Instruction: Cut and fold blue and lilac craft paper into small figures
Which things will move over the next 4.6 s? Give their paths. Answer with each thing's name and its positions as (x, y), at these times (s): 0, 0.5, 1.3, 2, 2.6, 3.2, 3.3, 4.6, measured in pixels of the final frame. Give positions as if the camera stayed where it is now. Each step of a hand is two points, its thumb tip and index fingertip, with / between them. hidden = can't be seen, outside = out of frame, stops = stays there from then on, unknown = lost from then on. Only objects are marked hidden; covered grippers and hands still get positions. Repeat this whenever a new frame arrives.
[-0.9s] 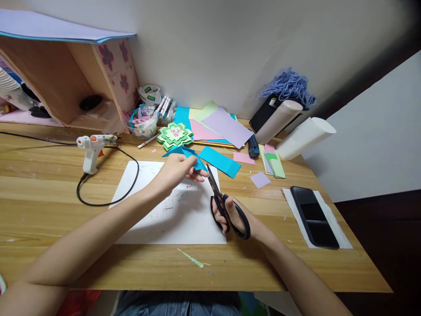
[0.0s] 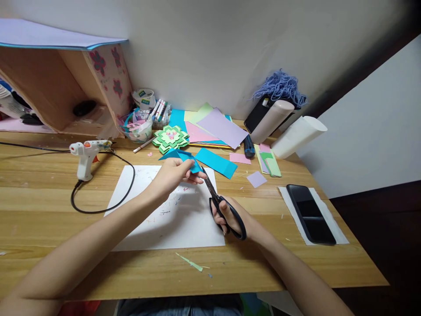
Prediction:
black scissors: (220, 205) (223, 205) (221, 205) (218, 207) (211, 197) stops
folded blue paper figure: (187, 160) (188, 162) (185, 165) (183, 163) (178, 158) (178, 157) (178, 158) (184, 159)
left hand: (197, 163)/(187, 175) (203, 164)/(199, 182) (199, 172)/(192, 180) (197, 171)/(190, 180) (193, 166)/(182, 173) (192, 166)/(183, 172) (194, 167)/(184, 174) (197, 170)/(186, 176)
right hand: (222, 204)/(214, 214) (231, 200)/(214, 215) (232, 198)/(213, 216) (223, 204)/(212, 216) (216, 191)/(204, 208) (206, 197)/(204, 205) (212, 195)/(204, 205) (213, 193)/(205, 204)

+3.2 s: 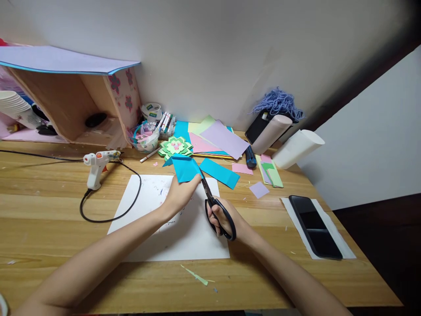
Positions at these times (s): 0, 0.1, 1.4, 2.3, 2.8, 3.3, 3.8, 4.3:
folded blue paper figure: (185, 169) (186, 169) (191, 170) (193, 171) stops
left hand: (198, 176)/(190, 183) (200, 178)/(191, 185) (203, 181)/(193, 187) (207, 181)/(202, 190) (206, 182)/(198, 191) (207, 184)/(197, 191) (209, 182)/(201, 195) (210, 182)/(202, 196)
right hand: (213, 207)/(209, 215) (218, 206)/(209, 216) (220, 204)/(211, 215) (221, 207)/(212, 215) (224, 207)/(212, 215) (230, 203)/(211, 216) (236, 199)/(212, 217) (234, 205)/(214, 218)

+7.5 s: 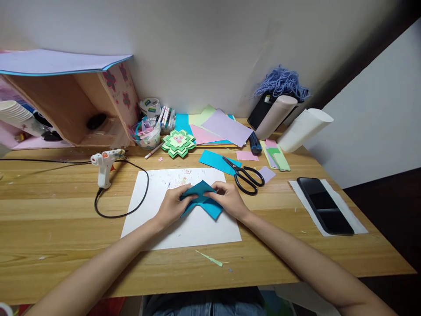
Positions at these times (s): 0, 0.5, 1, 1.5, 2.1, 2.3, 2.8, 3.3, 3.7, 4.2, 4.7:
folded blue paper figure: (201, 197) (202, 201) (200, 207) (199, 197) (200, 194) (200, 194) (201, 193) (199, 202) (197, 204) (197, 200) (199, 195)
left hand: (195, 195)/(199, 194) (198, 203)/(201, 195) (194, 206)/(202, 197) (192, 199)/(197, 192) (196, 198)/(197, 191) (193, 194)/(197, 190) (190, 189)/(192, 195) (193, 194)/(198, 195) (191, 191)/(194, 191) (198, 196)/(191, 192) (199, 200)/(194, 191)
right hand: (205, 194)/(206, 194) (204, 200)/(204, 200) (207, 203)/(202, 204) (209, 193)/(202, 193) (211, 188)/(212, 188) (210, 188)/(213, 187) (210, 186)/(212, 187) (207, 197)/(206, 197) (205, 197)/(206, 196) (206, 191)/(211, 191) (208, 190)/(212, 190)

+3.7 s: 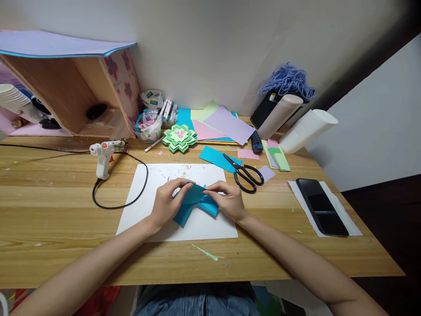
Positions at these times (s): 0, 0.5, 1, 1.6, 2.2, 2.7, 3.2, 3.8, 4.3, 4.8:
folded blue paper figure: (196, 199) (196, 195) (198, 190) (200, 190) (192, 187) (189, 180) (182, 181) (181, 180) (182, 180) (185, 178)
left hand: (190, 186)/(193, 186) (197, 191)/(190, 187) (198, 195)/(193, 187) (190, 187)/(196, 191) (186, 179)/(181, 190) (195, 195)/(195, 190) (199, 200)/(194, 198) (200, 203)/(189, 204) (191, 199)/(191, 201) (193, 196)/(192, 198)
right hand: (204, 192)/(205, 192) (205, 186)/(210, 187) (207, 185)/(211, 186) (210, 181)/(213, 183) (208, 192)/(207, 180) (204, 199)/(199, 197) (209, 188)/(200, 185) (206, 201)/(201, 195) (205, 199)/(203, 196) (205, 193)/(206, 195)

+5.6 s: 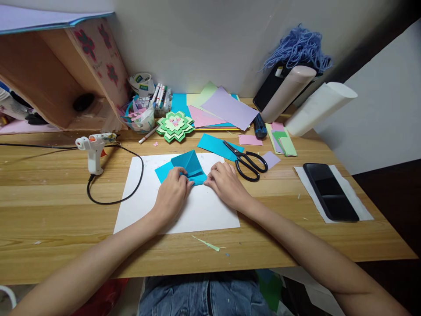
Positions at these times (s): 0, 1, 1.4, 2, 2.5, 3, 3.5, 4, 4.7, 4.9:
left hand: (192, 181)/(188, 185) (191, 181)/(186, 185) (191, 181)/(186, 186) (189, 181)/(190, 180) (191, 184)/(191, 182) (187, 180)/(190, 180) (189, 181)/(190, 180) (188, 182)/(189, 185) (183, 175)/(176, 154) (181, 175)/(179, 167)
right hand: (204, 181)/(208, 182) (208, 180)/(208, 178) (207, 186)/(201, 187) (213, 184)/(215, 189) (207, 187)/(199, 186) (201, 190)/(194, 188) (202, 190)/(195, 188) (216, 184)/(216, 189) (211, 186)/(196, 184) (210, 185)/(197, 184)

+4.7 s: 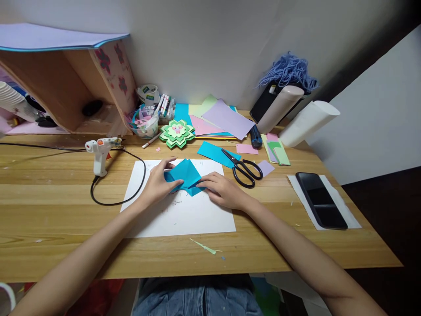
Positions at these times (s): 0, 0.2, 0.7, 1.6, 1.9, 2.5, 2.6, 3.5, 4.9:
folded blue paper figure: (185, 176) (185, 177) (184, 185) (198, 179) (195, 181) (191, 178) (190, 177) stops
left hand: (184, 179)/(178, 160) (182, 179)/(180, 171) (173, 178)/(176, 184) (194, 182)/(191, 193) (185, 182)/(187, 184) (175, 191)/(178, 193) (175, 191)/(176, 194) (175, 193)/(173, 193) (169, 194)/(172, 192)
right hand: (209, 191)/(196, 188) (209, 190)/(196, 188) (204, 183)/(204, 177) (204, 184)/(203, 180) (195, 200)/(186, 200) (185, 195)/(184, 196) (186, 192)/(185, 193) (185, 188)/(188, 191) (186, 190)/(185, 189)

